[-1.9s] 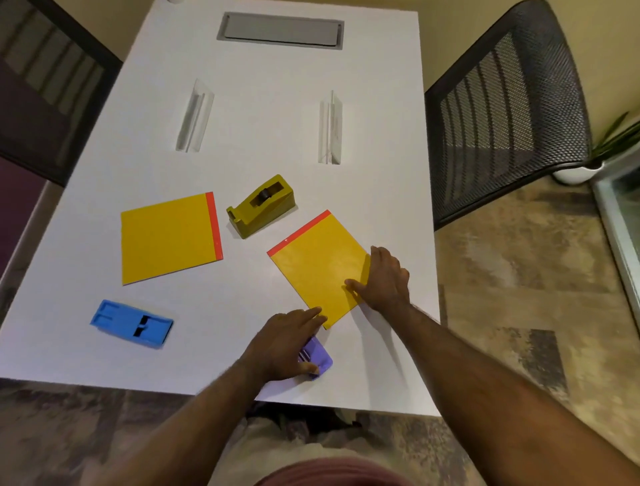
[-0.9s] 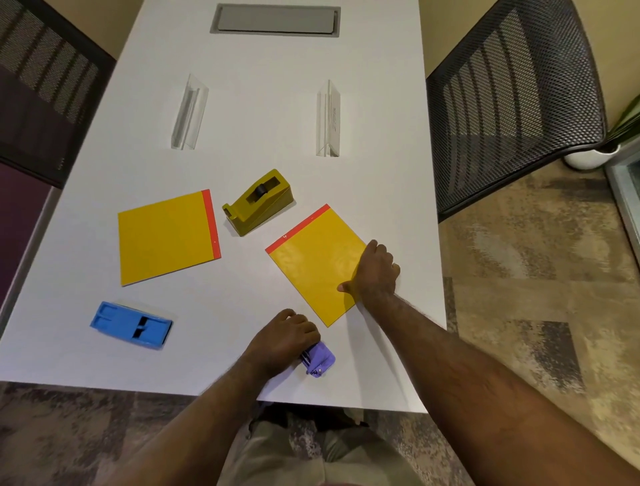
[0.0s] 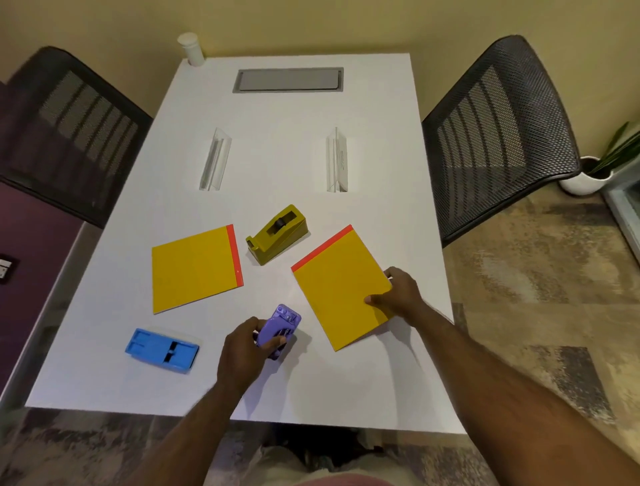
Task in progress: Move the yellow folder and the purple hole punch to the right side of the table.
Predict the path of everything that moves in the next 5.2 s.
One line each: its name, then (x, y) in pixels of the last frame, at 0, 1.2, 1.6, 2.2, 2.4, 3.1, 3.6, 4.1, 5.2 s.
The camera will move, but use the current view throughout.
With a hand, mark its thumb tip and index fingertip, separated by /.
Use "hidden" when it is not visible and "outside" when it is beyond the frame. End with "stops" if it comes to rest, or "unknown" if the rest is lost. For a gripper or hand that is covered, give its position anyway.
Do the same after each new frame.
yellow folder with red strip: (343, 287) outside outside outside outside outside outside (580, 5) (422, 35)
purple hole punch: (278, 330) (468, 343) (633, 374) outside outside outside (627, 50) (551, 4) (435, 22)
left hand: (283, 337)/(272, 332) (478, 368)/(470, 331) outside/(633, 361) outside outside outside outside/(620, 44) outside (449, 11)/(432, 17)
right hand: (365, 299)/(380, 283) outside outside outside outside outside outside (599, 15)/(597, 2) (435, 18)/(426, 28)

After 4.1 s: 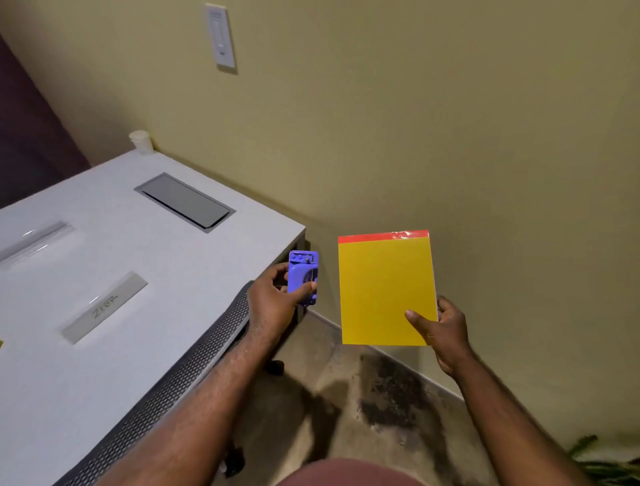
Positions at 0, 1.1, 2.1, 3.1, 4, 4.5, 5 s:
yellow folder with red strip: (387, 289) (274, 222) (220, 193) (213, 200) (214, 193) (214, 190) (213, 184)
purple hole punch: (303, 277) (211, 219) (183, 224) (189, 218) (192, 218) (194, 220) (205, 224)
left hand: (313, 281)/(295, 263) (221, 225)/(198, 224) (195, 231)/(175, 230) (199, 224)/(180, 224) (204, 227)/(184, 223) (205, 227)/(185, 226) (215, 231)/(200, 226)
right hand: (405, 313)/(410, 296) (300, 212)/(292, 217) (238, 183)/(240, 181) (226, 194)/(231, 189) (219, 228)/(205, 221) (217, 224)/(203, 216) (229, 239)/(207, 217)

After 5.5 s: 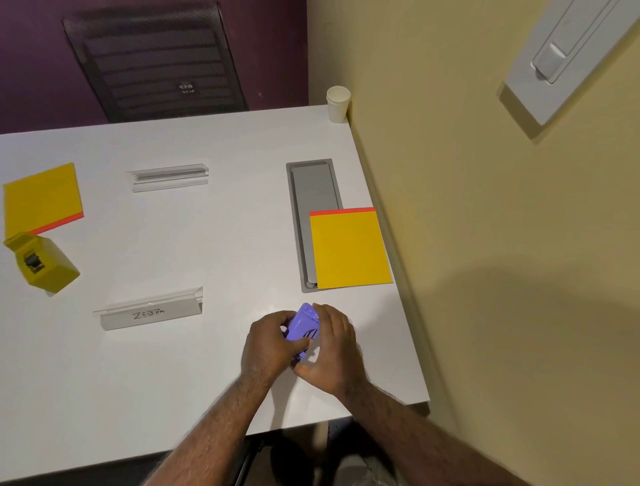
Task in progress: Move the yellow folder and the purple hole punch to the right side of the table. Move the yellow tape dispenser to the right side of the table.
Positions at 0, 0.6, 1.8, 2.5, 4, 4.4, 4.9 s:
purple hole punch: (302, 329) (348, 307) (373, 293) (368, 296) stops
left hand: (310, 340)/(300, 315) (307, 325)/(281, 302) (276, 380)/(256, 338) (277, 372)/(256, 333) unknown
right hand: (292, 360)/(316, 308) (328, 324)/(364, 297) (350, 298)/(393, 290) (330, 303)/(362, 280) unknown

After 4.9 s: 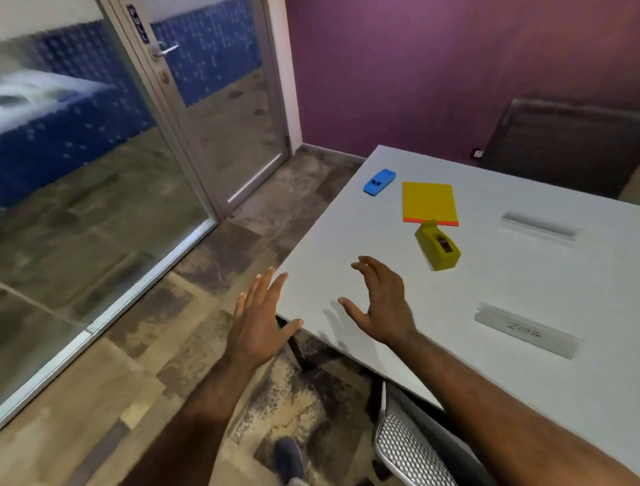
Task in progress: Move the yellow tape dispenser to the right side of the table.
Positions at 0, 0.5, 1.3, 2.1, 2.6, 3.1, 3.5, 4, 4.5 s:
yellow tape dispenser: (438, 246) (438, 246) (438, 246) (435, 244) (425, 242) (416, 254) (481, 303) outside outside
left hand: (302, 314)/(284, 268) (306, 273)/(303, 232) (354, 262)/(358, 231) (347, 270)/(348, 242) (347, 276)/(349, 247) (368, 257)/(378, 210) (427, 297)/(461, 237) outside outside
right hand: (341, 298)/(354, 267) (340, 281)/(359, 253) (409, 266)/(434, 253) (429, 257)/(447, 254) (417, 255)/(439, 248) (402, 278)/(432, 258) (463, 347)/(526, 316) outside outside

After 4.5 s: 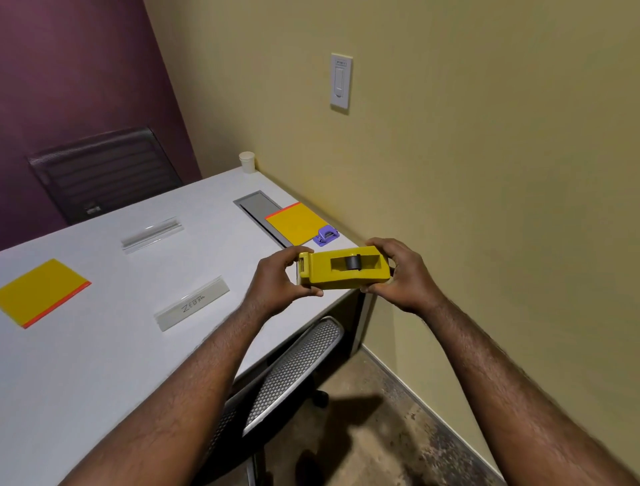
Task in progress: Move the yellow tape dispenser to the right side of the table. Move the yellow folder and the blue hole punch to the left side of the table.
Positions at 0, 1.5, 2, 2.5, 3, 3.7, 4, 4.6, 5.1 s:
yellow tape dispenser: (344, 268) (332, 241) (334, 244) (335, 245) stops
left hand: (323, 295)/(314, 253) (333, 250)/(316, 241) (335, 251)/(321, 244) (337, 253)/(321, 245) (321, 242)/(297, 232) (185, 291)/(116, 280) outside unknown
right hand: (365, 293)/(367, 244) (345, 241)/(341, 228) (346, 245)/(345, 232) (348, 246)/(350, 231) (325, 233)/(323, 217) (212, 272)/(199, 247) (88, 438)/(53, 397) outside outside

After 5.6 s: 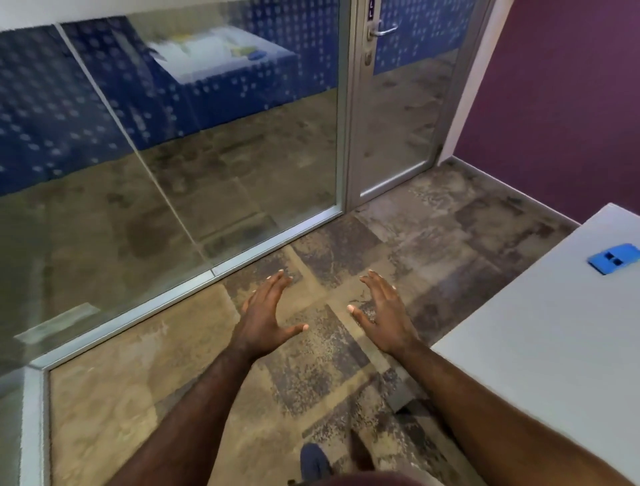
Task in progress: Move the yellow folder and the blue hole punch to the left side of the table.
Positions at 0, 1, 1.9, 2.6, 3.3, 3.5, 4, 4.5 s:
blue hole punch: (614, 259) (614, 259) (614, 259) (614, 259) (614, 259) (611, 258) (623, 253) (639, 235)
left hand: (307, 326)/(289, 276) (402, 196)/(406, 171) (493, 181)/(523, 166) (595, 221)/outside (604, 242)/outside (606, 246)/outside (620, 243)/outside (625, 225)/outside
right hand: (351, 305)/(361, 277) (429, 202)/(447, 194) (531, 204)/(562, 213) (628, 261)/outside outside outside outside outside

